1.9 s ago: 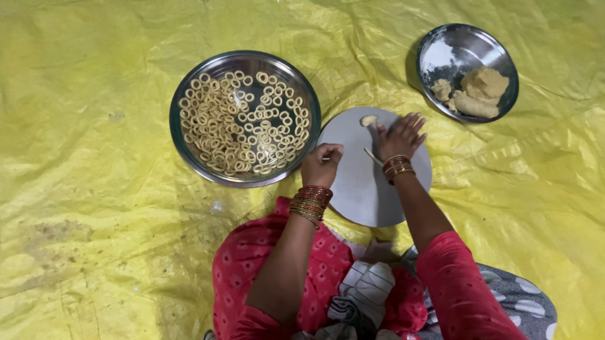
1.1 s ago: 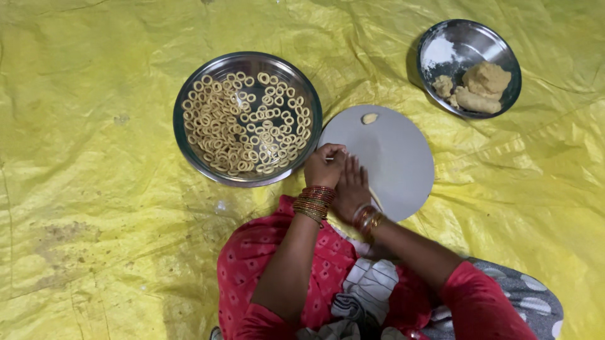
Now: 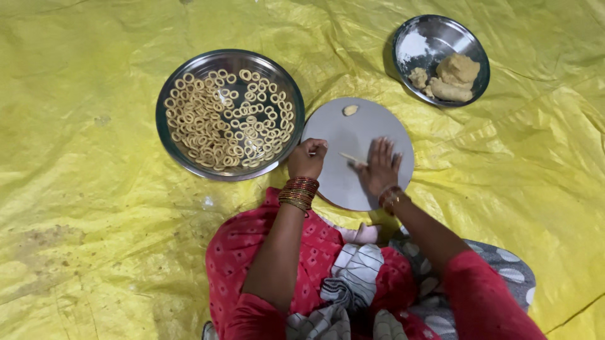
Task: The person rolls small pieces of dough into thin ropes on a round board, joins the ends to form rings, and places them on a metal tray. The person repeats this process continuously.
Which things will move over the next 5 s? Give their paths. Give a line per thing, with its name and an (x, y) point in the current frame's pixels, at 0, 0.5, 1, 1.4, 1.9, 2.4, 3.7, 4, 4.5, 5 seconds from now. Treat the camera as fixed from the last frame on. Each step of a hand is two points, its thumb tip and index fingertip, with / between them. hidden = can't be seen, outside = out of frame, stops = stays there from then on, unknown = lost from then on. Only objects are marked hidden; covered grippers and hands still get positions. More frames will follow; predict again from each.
thin dough rope: (369, 165) (360, 186) (362, 187) (371, 158) (352, 184) (354, 172) (351, 171) (351, 171) (349, 167) (346, 169)
right hand: (354, 163)/(379, 140) (346, 205)/(363, 176) (344, 201)/(366, 176) (369, 132)/(394, 123) (321, 188)/(342, 160) (327, 167)/(350, 138) (326, 161)/(351, 135) (325, 166)/(346, 137) (317, 172)/(330, 145) (314, 177)/(327, 148)

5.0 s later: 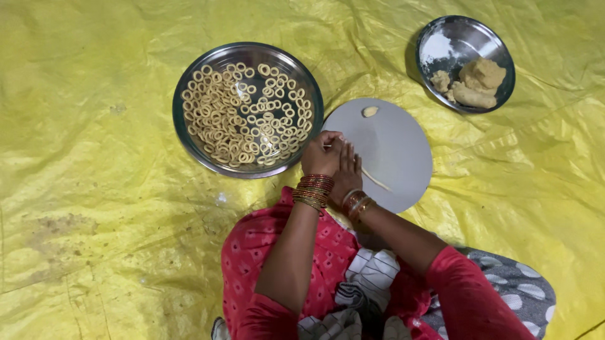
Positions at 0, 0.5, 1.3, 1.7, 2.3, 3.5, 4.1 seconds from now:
thin dough rope: (360, 169) (363, 166) (358, 176) (353, 181) (359, 163) (363, 167) (384, 155)
left hand: (340, 139)/(339, 137) (340, 140)/(339, 137) (327, 127)/(324, 122) (328, 125)/(325, 122) stops
right hand: (327, 175)/(342, 146) (328, 174)/(344, 144) (325, 176)/(337, 147) (318, 182)/(327, 153) (333, 150)/(349, 121) (336, 165)/(360, 137) (362, 147)/(395, 133)

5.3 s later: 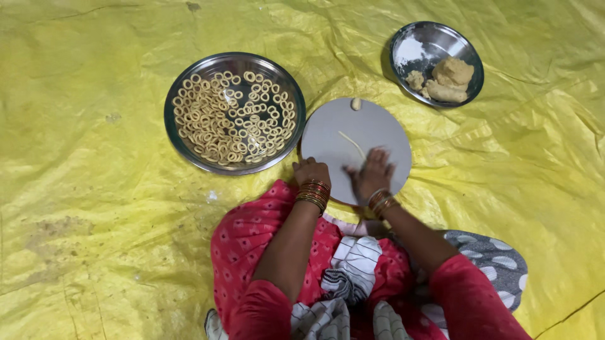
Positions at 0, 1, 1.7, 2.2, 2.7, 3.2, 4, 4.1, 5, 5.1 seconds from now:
thin dough rope: (365, 161) (376, 162) (371, 165) (368, 169) (378, 166) (377, 165) (355, 171) (356, 170) (361, 160) (362, 163)
left hand: (321, 177)/(317, 170) (372, 227)/(365, 223) (335, 181)/(329, 174) (335, 189)/(324, 179) (330, 179)/(324, 176) (323, 146)/(314, 134) (317, 143)/(308, 129) (314, 141)/(305, 127) (319, 143)/(308, 126) (320, 144)/(309, 127)
right hand: (347, 168)/(377, 150) (363, 163)/(387, 153) (347, 177)/(377, 159) (347, 178)/(377, 163) (380, 167)/(405, 161) (380, 126)/(409, 124) (325, 173)/(350, 154) (329, 170)/(355, 151) (332, 144)/(357, 126) (328, 158)/(344, 131)

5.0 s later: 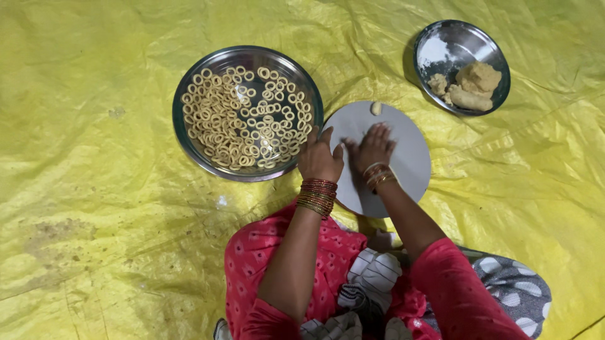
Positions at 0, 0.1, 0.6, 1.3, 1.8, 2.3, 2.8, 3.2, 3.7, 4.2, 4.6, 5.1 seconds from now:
thin dough rope: (378, 162) (379, 165) (372, 165) (391, 161) (380, 144) (379, 152) (380, 152) (379, 160) (388, 164) (392, 168) (393, 167) (389, 173)
right hand: (349, 144)/(376, 126) (343, 159)/(362, 131) (345, 162)/(361, 135) (378, 134)/(384, 133) (360, 122)/(364, 119) (370, 129)/(389, 115) (359, 140)/(389, 126) (354, 163)/(380, 140) (355, 179)/(383, 160) (364, 184)/(390, 165) (369, 183)/(394, 164) (362, 201)/(390, 180)

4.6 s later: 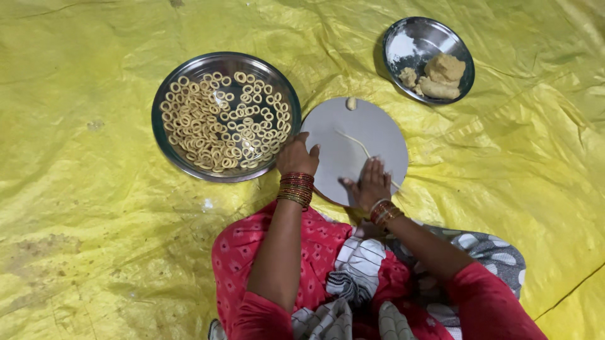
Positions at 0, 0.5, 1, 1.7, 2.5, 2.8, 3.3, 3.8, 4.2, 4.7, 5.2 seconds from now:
thin dough rope: (372, 161) (368, 166) (364, 164) (348, 168) (357, 181) (350, 176) (344, 178) (346, 182) (346, 182) (344, 178) (338, 179)
small dough ring: hidden hidden hidden hidden hidden hidden hidden hidden (337, 165) (318, 148) (320, 162)
left hand: (318, 147)/(305, 134) (317, 150)/(305, 137) (313, 153)/(312, 141) (319, 152)/(318, 143) (331, 163)/(331, 157) (325, 154)/(322, 145) (333, 156)/(336, 145) (335, 162)/(346, 149) (336, 167)/(352, 140) (316, 154)/(297, 129) (308, 152)/(302, 138)
right hand: (350, 177)/(372, 157) (345, 195)/(370, 173) (372, 159)/(375, 151) (332, 148)/(331, 144) (347, 171)/(343, 158) (336, 165)/(330, 160) (334, 164)/(327, 163) (340, 164)/(328, 168) (337, 167)/(327, 166) (339, 167)/(337, 154) (347, 161)/(346, 151)

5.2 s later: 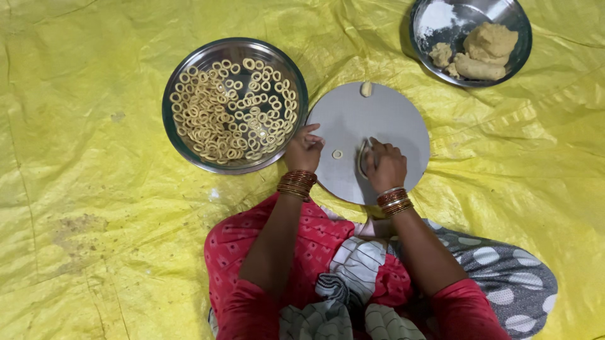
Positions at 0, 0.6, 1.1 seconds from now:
left hand: (324, 143)/(318, 127) (333, 152)/(335, 152) (339, 158)/(335, 151)

